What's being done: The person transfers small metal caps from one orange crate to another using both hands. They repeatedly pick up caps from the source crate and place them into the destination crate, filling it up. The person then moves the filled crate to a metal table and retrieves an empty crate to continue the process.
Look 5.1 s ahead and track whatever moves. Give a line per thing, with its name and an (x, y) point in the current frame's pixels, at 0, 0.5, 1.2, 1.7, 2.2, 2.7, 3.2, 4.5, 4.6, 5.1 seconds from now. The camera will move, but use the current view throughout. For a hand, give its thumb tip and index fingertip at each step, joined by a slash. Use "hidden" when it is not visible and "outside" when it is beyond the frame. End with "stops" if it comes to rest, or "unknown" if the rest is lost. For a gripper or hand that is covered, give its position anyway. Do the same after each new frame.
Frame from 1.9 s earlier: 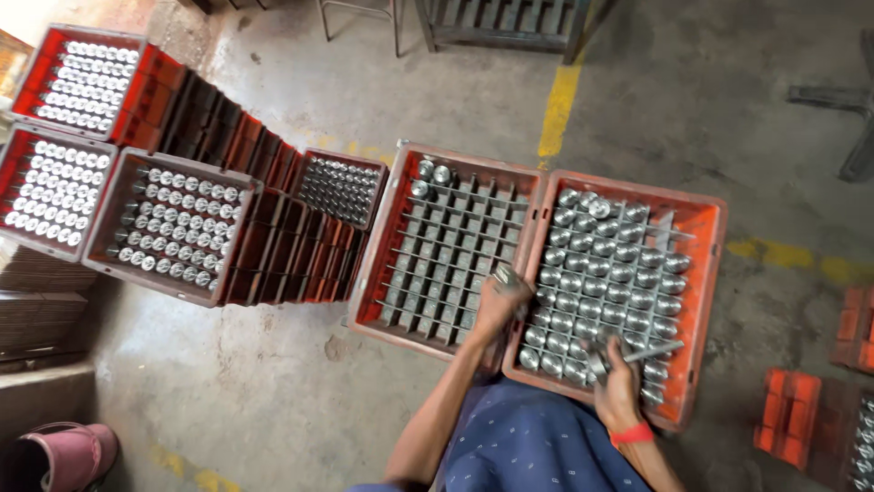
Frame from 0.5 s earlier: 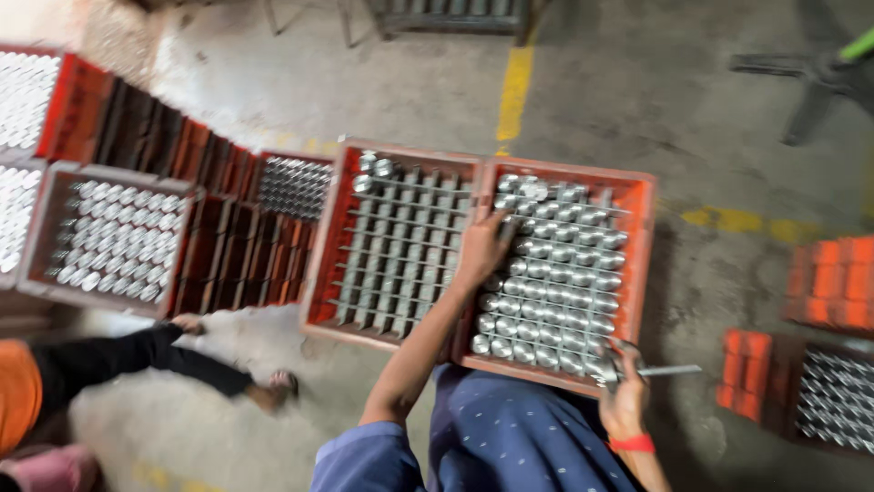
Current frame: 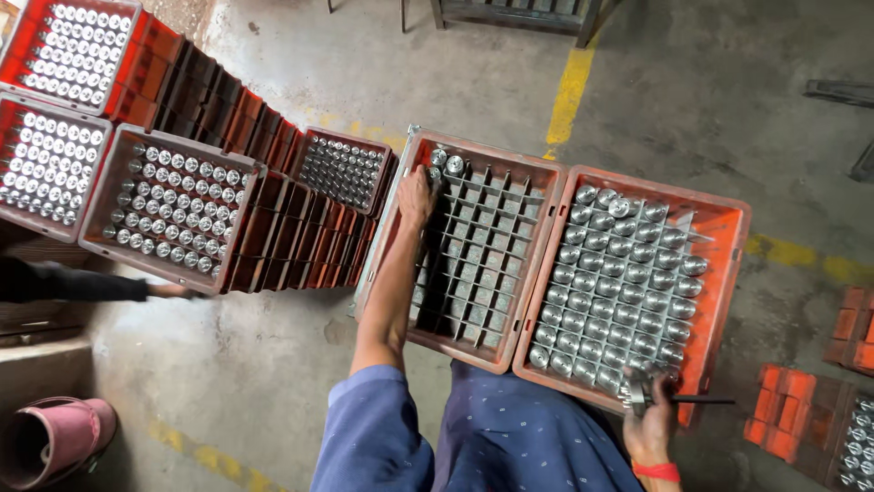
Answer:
metal gauge with rod handle: (645, 396) (617, 366) (689, 369) (702, 399) (665, 405) (646, 405) (615, 347) (684, 393) (683, 394) (670, 391)
small metal cap: (432, 176) (503, 286) (625, 357) (672, 241) hidden hidden hidden hidden hidden hidden
small metal cap: (455, 165) (455, 165) (455, 165) (455, 165) (454, 165) (452, 185) (581, 358) (596, 210) (591, 206) hidden
left hand: (446, 174)/(425, 162) (524, 296)/(518, 294) (628, 375)/(621, 340) (656, 239)/(662, 222) (463, 173)/(439, 138) (469, 191)/(451, 168) (583, 368)/(576, 344) (607, 200)/(585, 187) (605, 190)/(595, 182) (479, 177)/(443, 160)
right hand: (665, 373)/(652, 363) (628, 346)/(615, 339) (709, 352)/(690, 343) (731, 380)/(709, 368) (695, 384)/(675, 372) (666, 380)/(650, 370) (631, 324)/(618, 326) (713, 377)/(691, 366) (709, 375)/(688, 365) (697, 366)/(678, 358)

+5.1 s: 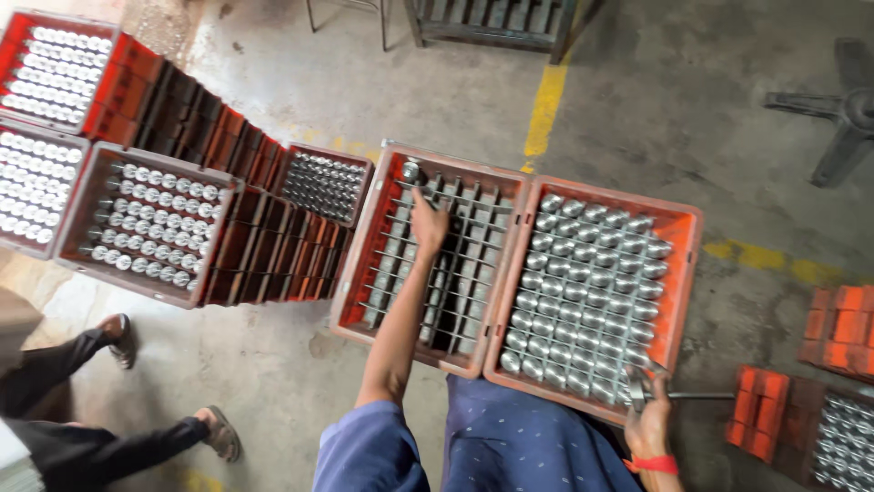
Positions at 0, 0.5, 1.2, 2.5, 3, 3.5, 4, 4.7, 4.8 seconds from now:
metal gauge with rod handle: (643, 394) (619, 395) (582, 347) (659, 399) (579, 407) (557, 435) (553, 393) (701, 429) (707, 412)
orange crate with dividers: (593, 297) (593, 297) (593, 297) (593, 297) (596, 298) (605, 302) (598, 290) (618, 376) (616, 375)
small metal cap: (411, 171) (414, 174) (552, 358) (578, 264) hidden hidden hidden hidden hidden
left hand: (452, 190)/(417, 174) (429, 175)/(408, 155) (558, 371)/(553, 349) (587, 259)/(581, 244) (564, 342)/(562, 318) (525, 385)/(533, 362) (525, 370)/(533, 364) (522, 320)/(494, 296) (517, 311)/(485, 298)
right hand: (667, 368)/(650, 361) (637, 372)/(636, 365) (600, 323)/(582, 320) (692, 383)/(667, 371) (576, 379)/(573, 376) (577, 401)/(556, 403) (552, 363)/(546, 362) (671, 423)/(668, 416) (679, 415)/(681, 411)

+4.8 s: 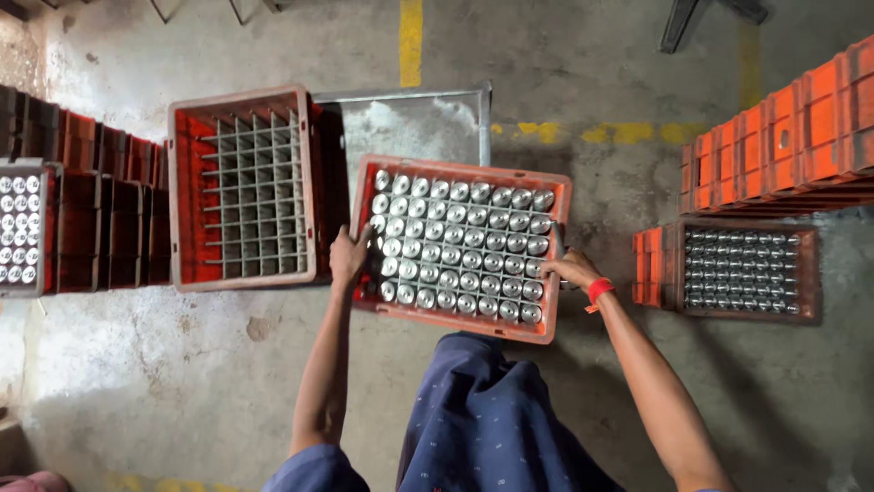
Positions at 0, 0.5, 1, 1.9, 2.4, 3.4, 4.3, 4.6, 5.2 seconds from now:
metal gauge with rod handle: (561, 262) (544, 275) (560, 277) (758, 307) (809, 297) (716, 339) (444, 249) (346, 209) (430, 213)
orange crate with dividers: (460, 247) (449, 257) (458, 290) (677, 309) (738, 288) (752, 269) stops
orange crate with dividers: (243, 189) (243, 189) (243, 189) (243, 189) (243, 189) (243, 189) (243, 189) (234, 194) (343, 186)
left hand: (372, 220)/(346, 218) (361, 219)/(351, 223) (366, 294)/(369, 303) (606, 300)/(587, 297) (679, 274)/(653, 273) (591, 371)/(588, 365) (434, 385)/(432, 376) (356, 390)/(357, 384) (281, 268)/(255, 263)
right hand: (537, 272)/(544, 270) (522, 286)/(525, 268) (544, 293)/(554, 294) (729, 311)/(744, 309) (786, 285)/(805, 289) (685, 336)/(694, 349) (412, 229)/(410, 246) (298, 199)/(325, 197) (405, 213)/(417, 213)

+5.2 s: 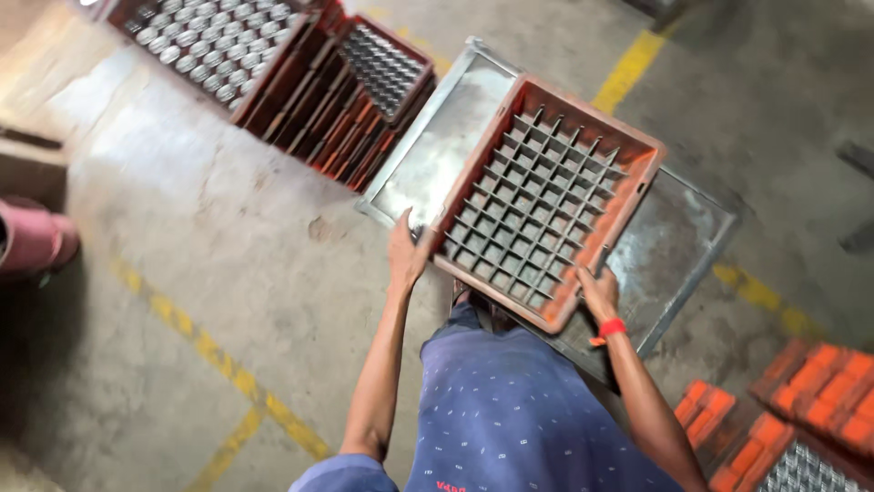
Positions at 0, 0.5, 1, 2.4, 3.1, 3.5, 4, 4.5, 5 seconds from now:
metal gauge with rod handle: (595, 273) (679, 347) (661, 361) (675, 349) (679, 374) (570, 285) (456, 209) (320, 121) (321, 118)
orange crate with dividers: (546, 202) (624, 265) (607, 255) (631, 265) (640, 270) stops
left hand: (436, 230)/(414, 209) (522, 282)/(516, 253) (451, 273)/(461, 273) (513, 264)/(499, 249) (425, 275)/(424, 272) (389, 247)/(396, 248) (285, 226)/(298, 228) (238, 182)/(248, 191) (215, 200)/(214, 210)
right hand: (575, 259)/(579, 262) (657, 332)/(659, 337) (657, 326)/(644, 348) (654, 328)/(670, 326) (710, 355)/(691, 339) (577, 251)/(562, 254) (436, 189)/(434, 204) (296, 89)/(312, 114) (291, 105)/(320, 113)

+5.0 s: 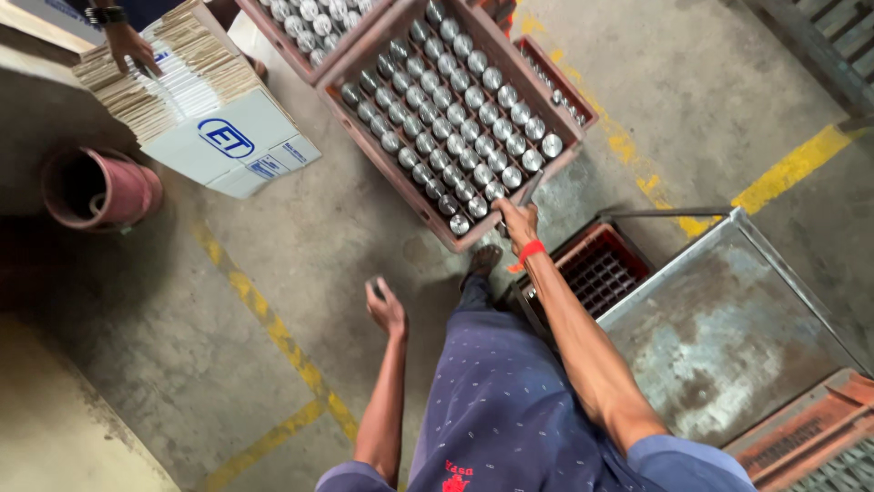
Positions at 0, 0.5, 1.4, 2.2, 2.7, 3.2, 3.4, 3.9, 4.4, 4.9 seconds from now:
metal gauge with rod handle: (516, 212) (556, 306) (604, 481) (572, 431) (595, 474) outside outside outside outside outside
orange crate with dividers: (826, 451) (826, 451) (826, 451) (826, 451) (826, 451) outside (824, 481) (824, 485) outside outside
brownish orange crate of metal caps: (451, 116) (506, 188) (639, 367) (733, 384) (759, 400) (729, 373) (715, 358) (711, 357) (732, 371) (746, 383)
left hand: (379, 269)/(369, 271) (443, 125)/(418, 97) (633, 274)/(600, 253) (809, 342)/(803, 302) (659, 345)/(669, 319) (611, 329)/(596, 300) (594, 315)/(567, 288) (601, 317)/(582, 290) (607, 319)/(581, 294) (606, 345)/(588, 319)
right hand: (490, 194)/(511, 200) (525, 295)/(529, 301) (596, 453)/(583, 453) (586, 397)/(570, 392) (610, 447)/(583, 444) outside outside outside outside outside

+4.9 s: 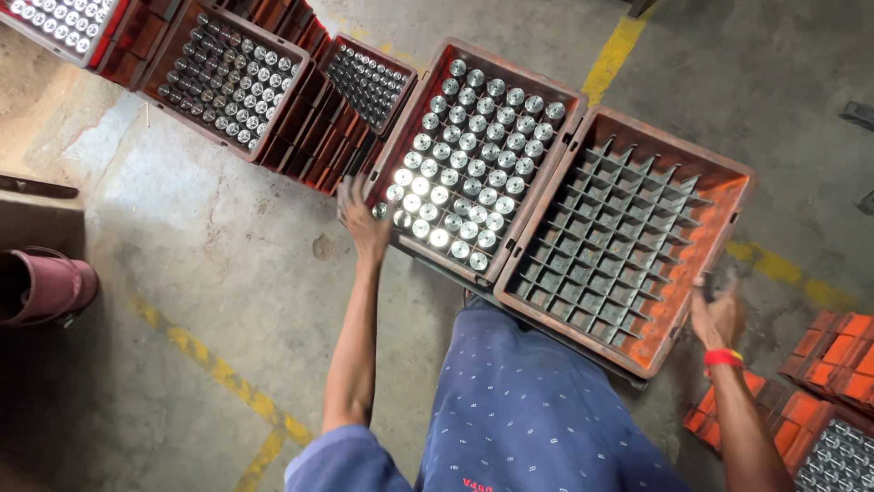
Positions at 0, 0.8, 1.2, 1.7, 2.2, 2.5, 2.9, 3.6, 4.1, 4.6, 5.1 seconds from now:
metal gauge with rod handle: (707, 290) (564, 317) (560, 323) (580, 288) (595, 293) (596, 301) (621, 302) (603, 312) (591, 329) (600, 313) (626, 314)
small metal cap: (478, 260) (480, 264) (492, 258) (544, 276) (577, 304) (579, 313) (557, 301) (519, 291) (519, 291) (519, 291) hidden
small metal cap: (486, 238) (486, 238) (486, 238) (486, 238) (486, 238) (486, 238) (486, 238) (487, 239) (514, 236) (585, 317) (546, 299)
left hand: (398, 201)/(365, 178) (476, 261)/(499, 263) (478, 266)/(493, 251) (542, 293)/(543, 275) (569, 318)/(573, 297) (575, 336)/(567, 317) (552, 321)/(547, 293) (484, 257)/(480, 230) (503, 247)/(505, 235) (578, 339)/(576, 320) (530, 314)/(536, 294)
right hand: (697, 271)/(725, 265) (574, 294)/(551, 298) (568, 297)/(553, 297) (587, 265)/(583, 259) (594, 272)/(595, 264) (591, 275)/(590, 267) (618, 275)/(616, 271) (621, 289)/(601, 294) (594, 307)/(591, 303) (598, 290)/(601, 282) (630, 292)/(632, 285)

